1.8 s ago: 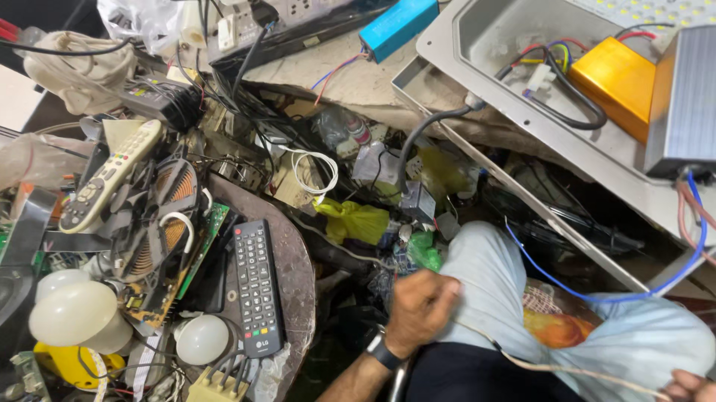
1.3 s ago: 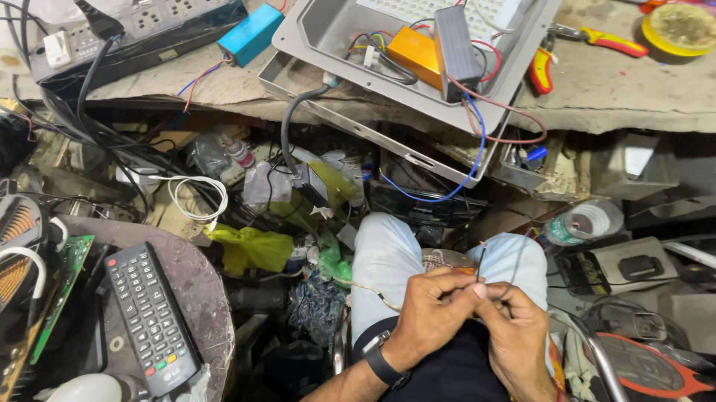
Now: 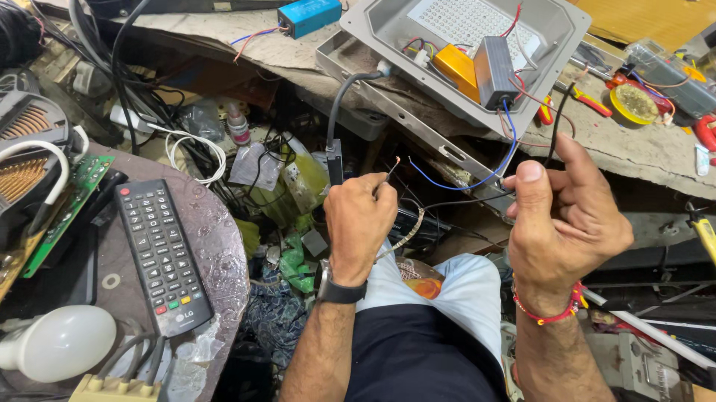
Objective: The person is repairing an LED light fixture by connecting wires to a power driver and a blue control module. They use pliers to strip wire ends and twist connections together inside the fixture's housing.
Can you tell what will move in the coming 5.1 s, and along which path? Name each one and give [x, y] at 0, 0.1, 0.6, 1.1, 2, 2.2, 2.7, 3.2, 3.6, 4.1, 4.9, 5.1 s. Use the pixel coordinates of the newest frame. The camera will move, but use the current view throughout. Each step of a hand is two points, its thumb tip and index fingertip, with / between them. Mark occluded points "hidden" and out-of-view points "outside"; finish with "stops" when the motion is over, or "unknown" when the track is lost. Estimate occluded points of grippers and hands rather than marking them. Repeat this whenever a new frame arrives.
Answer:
white power cord with two black stripped leads: [422, 212] [422, 214] [421, 220] [420, 235] [417, 247] [418, 246] [411, 250] [407, 252] [405, 254] [419, 247] [411, 265] [414, 269]
right hand: [533, 163]/[562, 137] [528, 159]/[549, 137] [530, 153]/[550, 125] [516, 150]/[524, 130] [481, 151]/[491, 133] [476, 157]/[487, 137] [467, 150]/[473, 134] [465, 152]/[472, 134] [464, 150]/[466, 136] [460, 160]/[461, 148] [460, 201]/[458, 187] [460, 209]/[459, 196]

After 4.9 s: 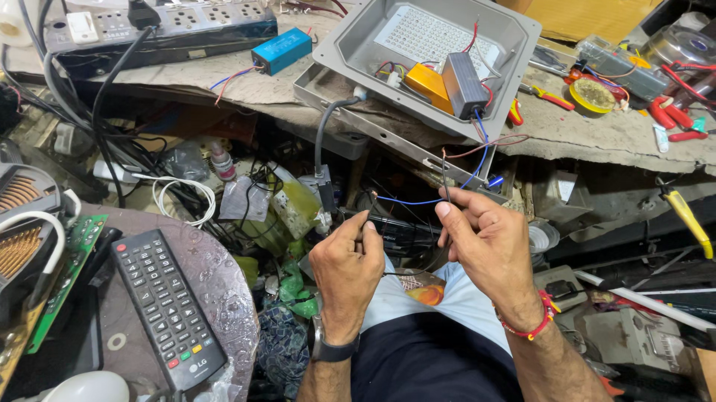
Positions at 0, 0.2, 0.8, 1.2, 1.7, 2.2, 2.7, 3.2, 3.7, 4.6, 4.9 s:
white power cord with two black stripped leads: [405, 275] [409, 278] [408, 284] [408, 285] [408, 289] [412, 290] [416, 284] [422, 284] stops
left hand: [367, 222]/[368, 209] [373, 223]/[373, 211] [372, 232]/[372, 219] [370, 238]/[369, 224] [383, 239]/[379, 227] [390, 239]/[384, 226] [396, 222]/[391, 213] [411, 212]/[406, 204] [420, 213]/[415, 205] [414, 213]/[409, 205] [412, 215]/[408, 208]
right hand: [442, 207]/[438, 193] [443, 214]/[440, 201] [445, 222]/[442, 209] [446, 222]/[444, 212] [445, 225]/[444, 213] [447, 226]/[444, 215] [449, 230]/[446, 214] [452, 236]/[450, 219] stops

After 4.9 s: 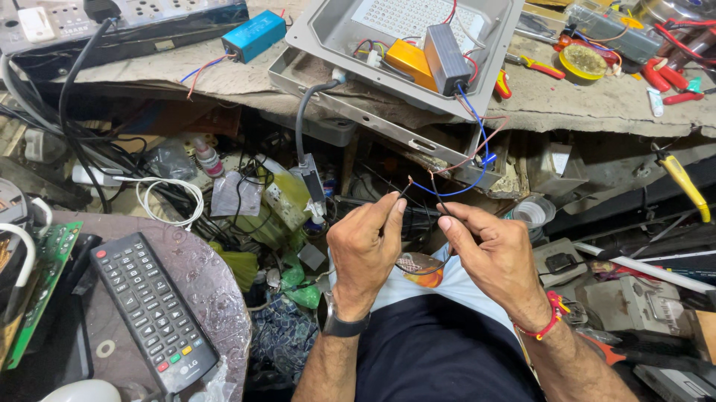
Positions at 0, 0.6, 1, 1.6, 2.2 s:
white power cord with two black stripped leads: [416, 274] [405, 288] [399, 292] [425, 283] [459, 285]
left hand: [403, 200]/[397, 193] [376, 215]/[372, 208] [364, 252]/[367, 255] [562, 241]/[549, 243] [437, 257]/[434, 255]
right hand: [445, 221]/[442, 204] [434, 250]/[436, 237] [449, 259]/[449, 250] [551, 282]/[532, 274] [562, 278]/[549, 289]

